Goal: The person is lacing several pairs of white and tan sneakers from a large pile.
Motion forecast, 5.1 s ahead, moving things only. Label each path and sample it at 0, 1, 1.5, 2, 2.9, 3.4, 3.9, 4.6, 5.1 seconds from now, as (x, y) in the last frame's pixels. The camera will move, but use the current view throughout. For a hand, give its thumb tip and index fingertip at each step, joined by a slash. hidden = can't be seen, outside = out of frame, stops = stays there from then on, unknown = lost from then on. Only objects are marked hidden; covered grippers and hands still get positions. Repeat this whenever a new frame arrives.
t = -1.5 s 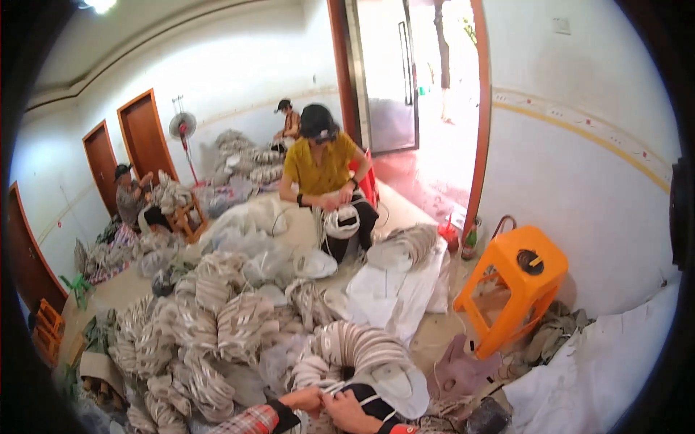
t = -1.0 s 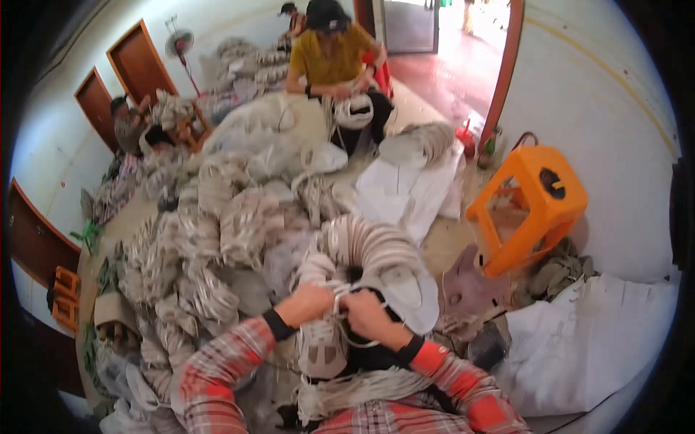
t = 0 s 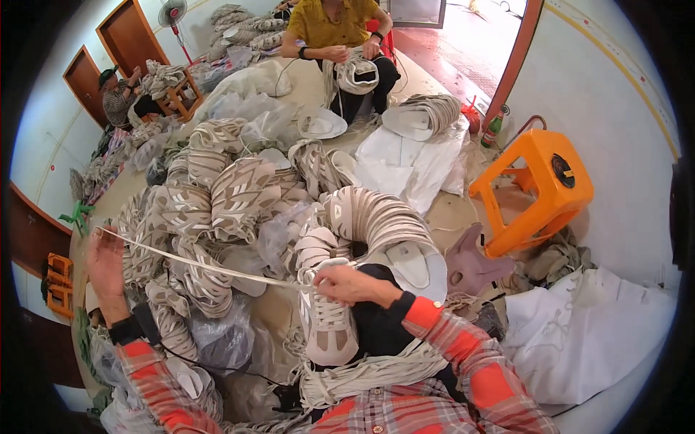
white shoelace: (293, 285) (312, 295) (313, 293) (310, 294) (326, 286) (348, 278) (399, 268) (342, 286) (329, 286)
left hand: (96, 229)/(102, 228) (298, 293)/(298, 294) (308, 294)/(301, 293) (303, 293)/(302, 298) (263, 292)/(263, 274) (295, 317)/(299, 304) (337, 290)/(341, 285) (320, 283)/(325, 279) (329, 284)/(328, 281)
right hand: (318, 289)/(319, 291) (321, 289)/(319, 287) (318, 291)/(316, 290) (317, 292)/(317, 288) (401, 223)/(394, 225) (502, 216)/(498, 214) (511, 222)/(509, 222) (370, 274)/(371, 272) (342, 286)/(344, 281)

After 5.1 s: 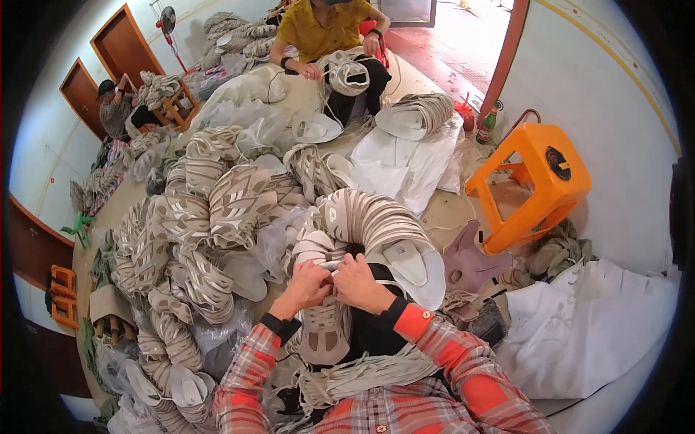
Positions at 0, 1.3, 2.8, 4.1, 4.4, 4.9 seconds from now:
left hand: (329, 286)/(328, 284) (332, 280)/(332, 280) (266, 245)/(265, 250) (307, 251)/(316, 252) (322, 263)/(326, 265) (304, 251)/(314, 262)
right hand: (341, 288)/(343, 283) (346, 291)/(347, 284) (361, 319)/(359, 315) (322, 250)/(322, 246) (319, 248)/(317, 247) (342, 301)/(340, 287)

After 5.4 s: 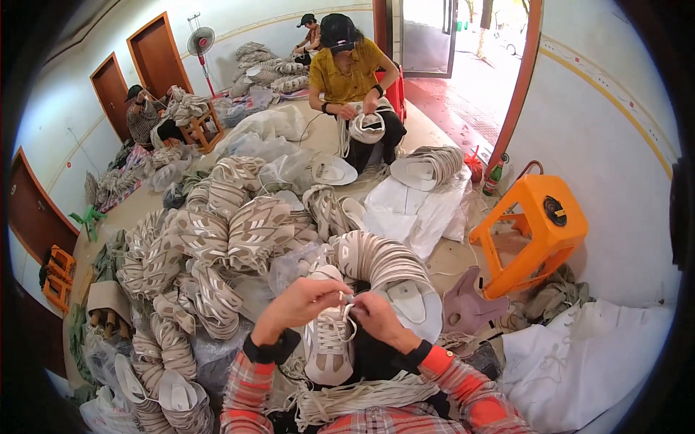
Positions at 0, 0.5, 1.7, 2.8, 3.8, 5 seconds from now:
white and tan sneaker upper: (329, 345) (314, 350) (406, 315) (422, 296) hidden hidden
white shoelace: (337, 321) (315, 331) hidden hidden hidden hidden
tied bundle of nested sneaker uppers: (374, 260) (362, 265) (379, 263) (369, 260) (362, 255) (357, 259)
left hand: (331, 289)/(336, 289) (317, 306)/(319, 311) (398, 307)/(405, 305) (426, 290)/(427, 285) (355, 298)/(341, 266) (322, 317)/(313, 290)
right hand: (359, 309)/(361, 298) (419, 312)/(425, 297) (438, 299)/(434, 286) (439, 284)/(436, 274) (368, 323)/(362, 325) (420, 303)/(417, 310)

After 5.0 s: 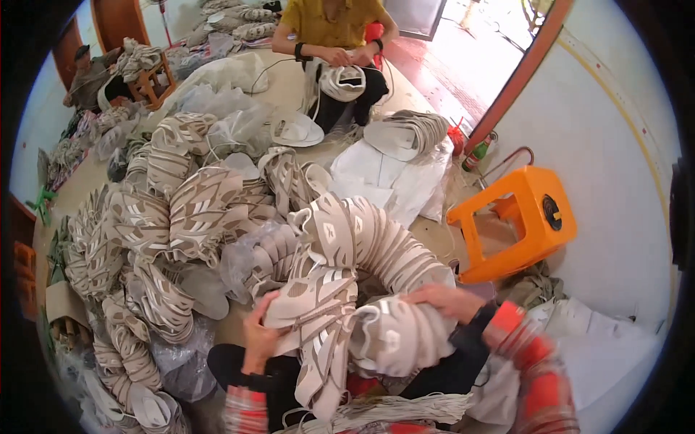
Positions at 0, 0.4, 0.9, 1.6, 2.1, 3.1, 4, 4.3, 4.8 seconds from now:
tied bundle of nested sneaker uppers: (347, 271) (341, 273) (346, 269) (344, 270) (352, 279) (353, 410) (282, 371) (275, 373) (283, 353)
left hand: (298, 325)/(285, 292) (306, 302)/(292, 295) (326, 269)/(314, 257) (329, 296)/(328, 290) (373, 321)/(356, 301) (386, 425)/(412, 384) (157, 418)/(176, 400) (162, 405)/(186, 386) (184, 388)/(211, 378)
right hand: (415, 309)/(408, 314) (370, 322)/(368, 315) (381, 313)/(391, 304) (342, 296)/(344, 287) (375, 310)/(388, 301) (391, 432)/(393, 345) (361, 372)/(355, 358) (343, 406)/(346, 373) (305, 420)/(333, 353)

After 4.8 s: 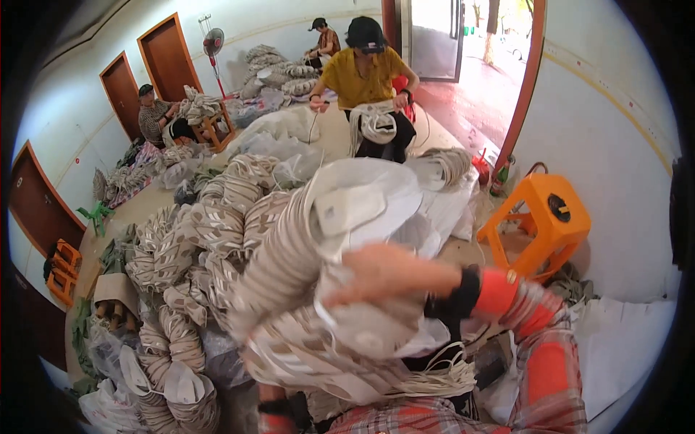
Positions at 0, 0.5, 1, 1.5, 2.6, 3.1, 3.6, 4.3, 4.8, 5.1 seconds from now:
tied bundle of nested sneaker uppers: (326, 284) (345, 303) (345, 304) (345, 304) (334, 322) (335, 326) (330, 313) (334, 314) (343, 313) (353, 304)
left hand: (235, 331)/(262, 322) (252, 373)/(264, 370) (364, 307)/(365, 311) (351, 327)/(364, 316) (345, 336)/(353, 322) (332, 364)/(340, 344) (330, 357)/(323, 329) (338, 371)/(325, 345) (363, 319)/(351, 312) (375, 304)/(387, 291)
right hand: (335, 307)/(359, 275) (400, 365)/(399, 317) (393, 351)/(370, 322) (395, 312)/(384, 292) (389, 333)/(388, 325) (406, 300)/(416, 296) (389, 285)/(398, 282) (369, 358)/(368, 337) (361, 387)/(380, 358) (383, 377)/(392, 351)

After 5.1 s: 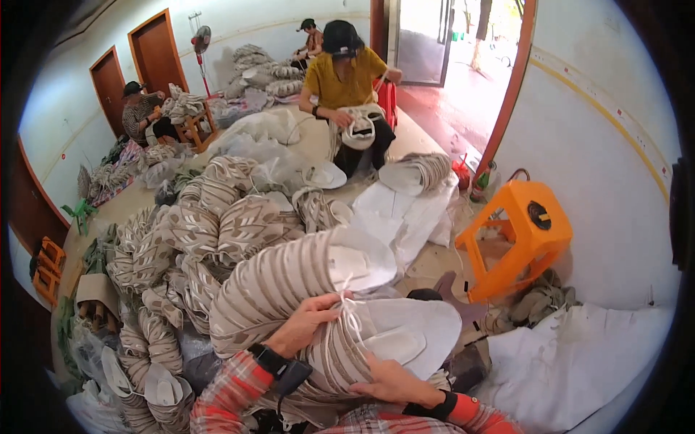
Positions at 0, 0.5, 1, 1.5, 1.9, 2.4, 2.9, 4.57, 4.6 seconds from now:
tied bundle of nested sneaker uppers: (320, 315) (303, 324) (296, 320) (314, 284) (311, 279) (311, 293) (320, 288) (322, 278) (318, 279)
left hand: (342, 316)/(354, 303) (250, 298)/(257, 292) (224, 328)/(246, 312) (302, 308)/(278, 290) (336, 331)/(298, 307) (342, 345)/(307, 322) (296, 265)/(291, 242) (298, 240)/(297, 246) (298, 232)/(298, 238)
right hand: (351, 388)/(360, 362) (351, 373)/(351, 346) (341, 335)/(337, 317) (359, 317)/(354, 316) (325, 290)/(327, 287) (327, 314)/(331, 300) (327, 319)/(329, 301) (343, 255)/(342, 249) (342, 255)/(342, 251)

